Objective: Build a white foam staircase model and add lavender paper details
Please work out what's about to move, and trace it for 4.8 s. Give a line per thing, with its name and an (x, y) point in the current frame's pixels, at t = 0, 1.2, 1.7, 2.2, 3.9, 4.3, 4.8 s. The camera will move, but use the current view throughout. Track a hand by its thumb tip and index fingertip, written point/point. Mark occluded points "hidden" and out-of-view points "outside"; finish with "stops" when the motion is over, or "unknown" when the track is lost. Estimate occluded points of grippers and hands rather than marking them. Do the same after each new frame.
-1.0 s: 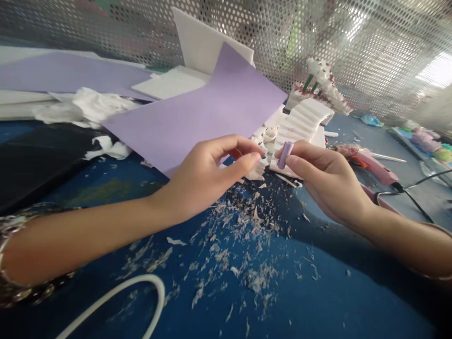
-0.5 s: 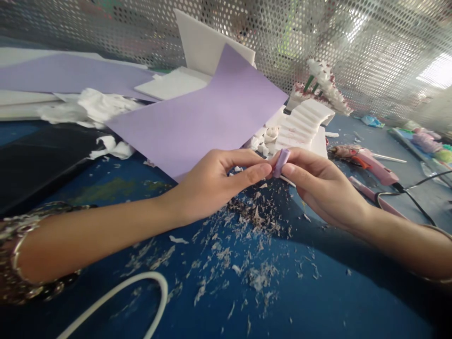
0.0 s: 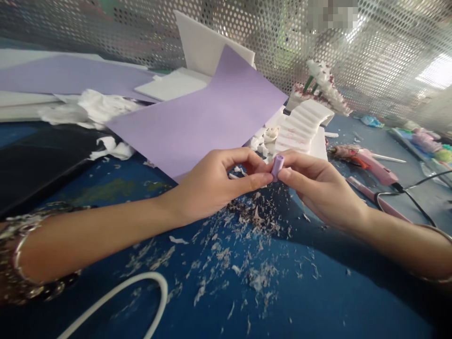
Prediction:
small lavender paper roll: (278, 168) (282, 175) (277, 178) (279, 173) (314, 189) (328, 162) (307, 164)
white foam staircase model on base: (302, 135) (302, 135) (302, 135) (302, 135) (302, 135) (315, 140) (298, 174)
left hand: (274, 177)/(270, 178) (280, 189)/(276, 195) (281, 192)/(270, 198) (278, 180)/(273, 192) (267, 162)/(277, 146) (307, 160)/(301, 113) (286, 180)/(294, 125)
right hand: (279, 174)/(270, 171) (282, 180)/(269, 176) (274, 189)/(267, 186) (279, 179)/(271, 185) (315, 195)/(304, 196) (330, 166)/(321, 163) (313, 169)/(302, 167)

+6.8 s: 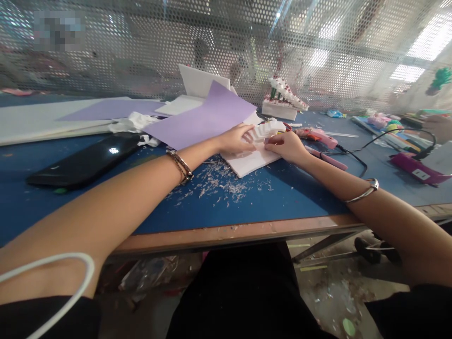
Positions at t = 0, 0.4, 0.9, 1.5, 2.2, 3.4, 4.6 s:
left hand: (257, 149)/(254, 126) (257, 149)/(254, 126) (257, 149)/(254, 127) (257, 150)/(256, 123) (259, 148)/(263, 126) (257, 149)/(264, 125) (271, 165)/(267, 153)
right hand: (266, 147)/(265, 147) (266, 146)/(264, 145) (266, 146)/(265, 147) (266, 147)/(265, 145) (265, 146)/(265, 144) (263, 145)/(265, 146) (264, 161)/(269, 161)

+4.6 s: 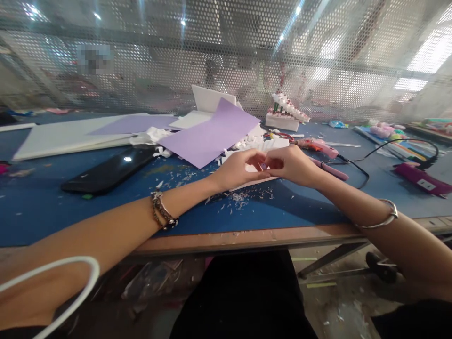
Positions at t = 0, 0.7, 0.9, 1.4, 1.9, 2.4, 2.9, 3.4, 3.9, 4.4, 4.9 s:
small lavender paper roll: (268, 169) (259, 158) (260, 156) (253, 146) (246, 140) (249, 141) (249, 140) (245, 135) (236, 120) stops
pink hot glue gun: (319, 147) (319, 147) (318, 147) (321, 106) (289, 111) (287, 114) (287, 115) (292, 111) (277, 129) stops
left hand: (272, 175)/(269, 163) (266, 163)/(264, 163) (264, 164)/(267, 159) (257, 149)/(256, 147) (251, 143)/(250, 142) (253, 145)/(252, 144) (252, 144)/(252, 143) (249, 139)/(248, 138) (235, 119)/(238, 117) stops
right hand: (266, 171)/(271, 170) (330, 145)/(339, 144) (327, 155)/(337, 159) (324, 116)/(333, 127) (295, 130)/(305, 119) (295, 131)/(302, 122) (294, 131)/(301, 123) (297, 128)/(306, 119) (282, 137)/(294, 145) stops

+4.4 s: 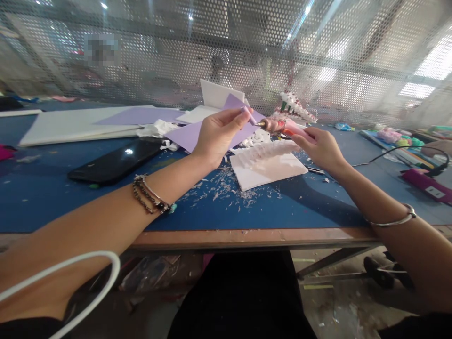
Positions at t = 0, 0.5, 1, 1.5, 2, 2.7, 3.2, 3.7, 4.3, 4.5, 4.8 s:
small lavender paper roll: (250, 116) (248, 115) (249, 115) (250, 116) (250, 115) (247, 114) (247, 118) (257, 129) (273, 146) stops
pink hot glue gun: (290, 128) (289, 128) (289, 128) (289, 128) (289, 129) (289, 129) (315, 117) (327, 132) (343, 151) stops
left hand: (248, 115)/(251, 114) (247, 113)/(249, 112) (247, 115)/(249, 113) (246, 115)/(250, 113) (245, 115)/(248, 113) (244, 113)/(249, 113) (245, 116)/(249, 118) (259, 129)/(259, 132) (277, 145)/(274, 148) stops
right hand: (293, 137)/(302, 146) (293, 135)/(303, 146) (293, 135)/(303, 147) (294, 135)/(306, 148) (294, 135)/(308, 148) (294, 135)/(306, 148) (321, 120)/(329, 137) unknown

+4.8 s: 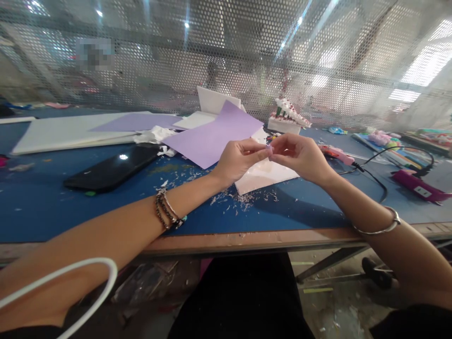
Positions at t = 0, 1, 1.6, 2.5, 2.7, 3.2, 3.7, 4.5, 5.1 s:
small lavender paper roll: (270, 151) (277, 145) (285, 165) (283, 161) (282, 162) stops
left hand: (274, 152)/(272, 154) (265, 149)/(264, 149) (263, 170)/(264, 143) (268, 167)/(261, 145) stops
right hand: (268, 158)/(271, 152) (276, 149)/(277, 149) (285, 168)/(285, 167) (281, 161)/(283, 160) (281, 163)/(282, 162) stops

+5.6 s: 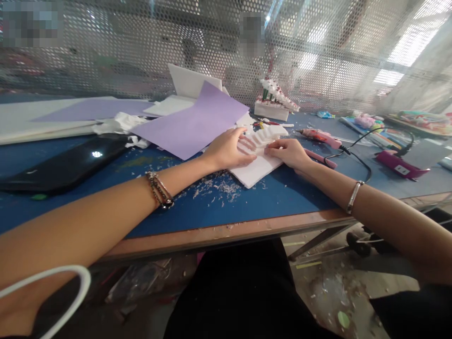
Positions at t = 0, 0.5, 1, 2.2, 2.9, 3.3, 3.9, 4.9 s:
small lavender paper roll: (266, 150) (265, 150) (264, 150) (250, 141) (253, 153) stops
white foam staircase model on base: (257, 153) (255, 152) (255, 153) (246, 144) (247, 154) (248, 154) stops
left hand: (256, 158)/(249, 130) (253, 157)/(248, 129) (253, 158)/(247, 129) (233, 148)/(239, 120) (238, 158)/(247, 130) (238, 164)/(254, 138) (242, 155)/(248, 142) (248, 149)/(242, 142)
right hand: (266, 150)/(267, 151) (266, 151)/(266, 151) (265, 150)/(266, 149) (281, 133)/(276, 129) (278, 152)/(276, 155) stops

